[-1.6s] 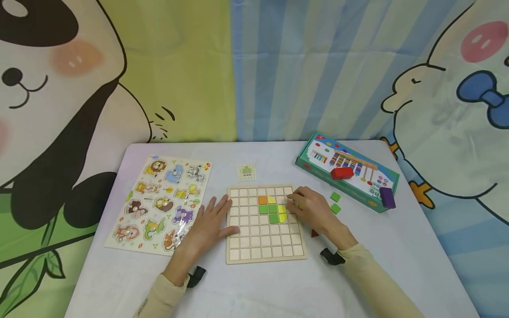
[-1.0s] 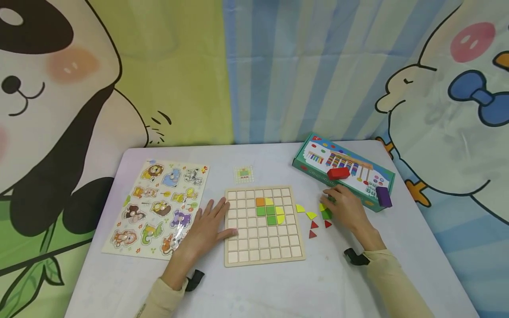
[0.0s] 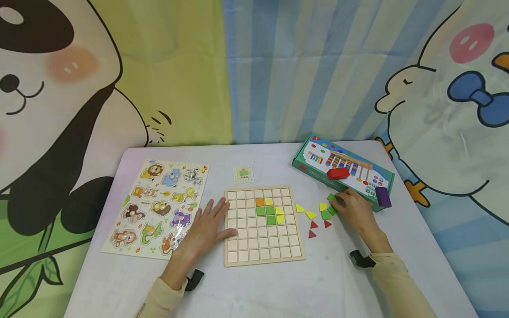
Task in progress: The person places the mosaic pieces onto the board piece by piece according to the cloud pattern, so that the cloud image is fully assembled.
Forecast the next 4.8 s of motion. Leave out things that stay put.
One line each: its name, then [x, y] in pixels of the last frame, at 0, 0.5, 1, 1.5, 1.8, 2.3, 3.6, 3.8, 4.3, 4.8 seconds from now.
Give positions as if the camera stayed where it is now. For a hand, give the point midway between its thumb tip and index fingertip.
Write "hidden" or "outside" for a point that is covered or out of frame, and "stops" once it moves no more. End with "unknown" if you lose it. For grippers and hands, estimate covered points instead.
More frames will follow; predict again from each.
green square tile: [331, 198] [313, 196] [268, 214] [261, 222] stops
right hand: [332, 201] [312, 201] [266, 216] [260, 225] [260, 224] [261, 223] [321, 208] [319, 208] [315, 206] [314, 205]

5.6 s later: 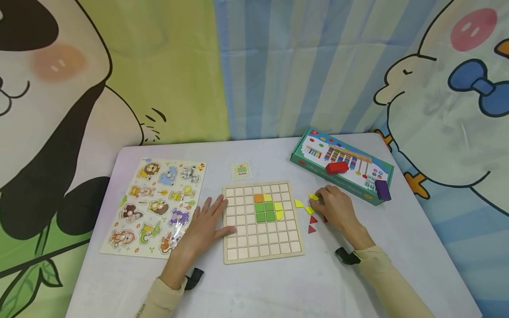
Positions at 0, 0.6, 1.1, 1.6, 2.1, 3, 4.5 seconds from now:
yellow mosaic tile: [313, 197] [287, 187] [252, 198] stops
green square tile: [331, 206] [331, 206] [331, 206] [331, 206] [331, 206] hidden [323, 198]
right hand: [312, 201] [284, 190] [250, 199] [247, 202] [246, 202] [303, 198] [324, 204]

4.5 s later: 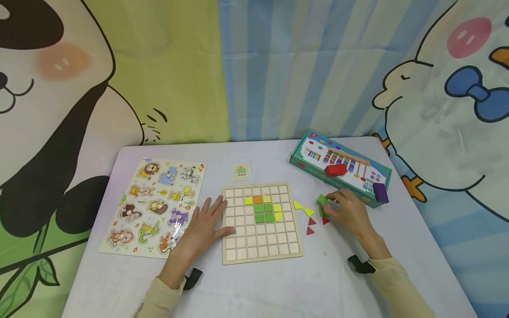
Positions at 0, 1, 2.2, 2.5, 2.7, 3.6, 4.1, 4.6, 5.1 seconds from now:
green square tile: [322, 200] [250, 208] stops
green square tile: [323, 212] [323, 212] [323, 212] [323, 212] [323, 212] [323, 212] [323, 210] [293, 201] [256, 212]
right hand: [323, 205] [250, 210] [250, 211] [267, 206] [287, 205] [323, 214] [323, 213] [294, 204] [255, 214]

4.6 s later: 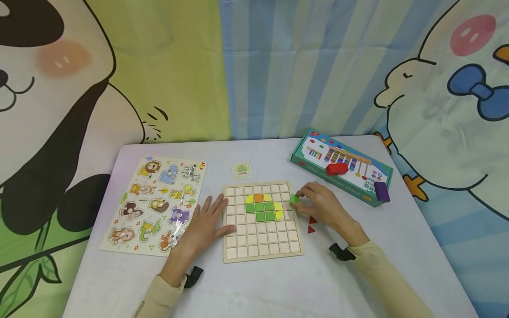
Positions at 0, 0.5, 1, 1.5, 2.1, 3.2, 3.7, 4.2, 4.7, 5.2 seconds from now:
green square tile: [294, 200] [257, 210] [250, 217] stops
yellow mosaic tile: [310, 210] [310, 210] [310, 210] [310, 210] [310, 210] [310, 210] [309, 209] [306, 204] [270, 200] [242, 207]
right hand: [295, 203] [256, 213] [249, 220] [249, 220] [245, 224] [308, 213] [310, 214] [307, 207] [270, 203] [242, 208]

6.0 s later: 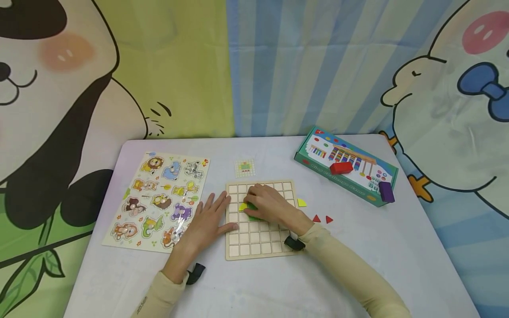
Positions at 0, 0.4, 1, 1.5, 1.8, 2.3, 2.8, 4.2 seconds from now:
yellow mosaic tile: [302, 203] [302, 203] [302, 203] [302, 203] [302, 200] [304, 198] [303, 195] [303, 193]
right hand: [242, 209] [244, 208] [283, 199] [300, 205] [302, 203] [304, 201] [305, 197] [299, 195]

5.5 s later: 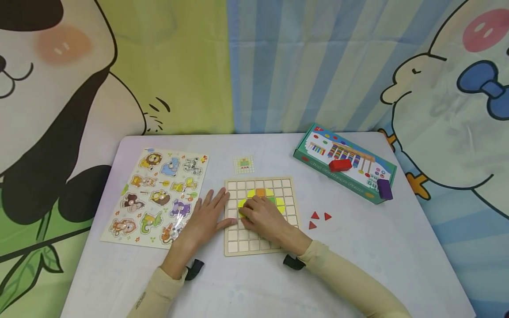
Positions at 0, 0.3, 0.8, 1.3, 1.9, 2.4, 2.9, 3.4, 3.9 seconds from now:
red triangle tile: [314, 216] [314, 216] [314, 216] [315, 216] [315, 215] [314, 215] [293, 210] [253, 223] [253, 226]
right hand: [239, 216] [239, 216] [240, 216] [277, 205] [314, 218] [314, 218] [292, 213] [253, 226] [250, 227]

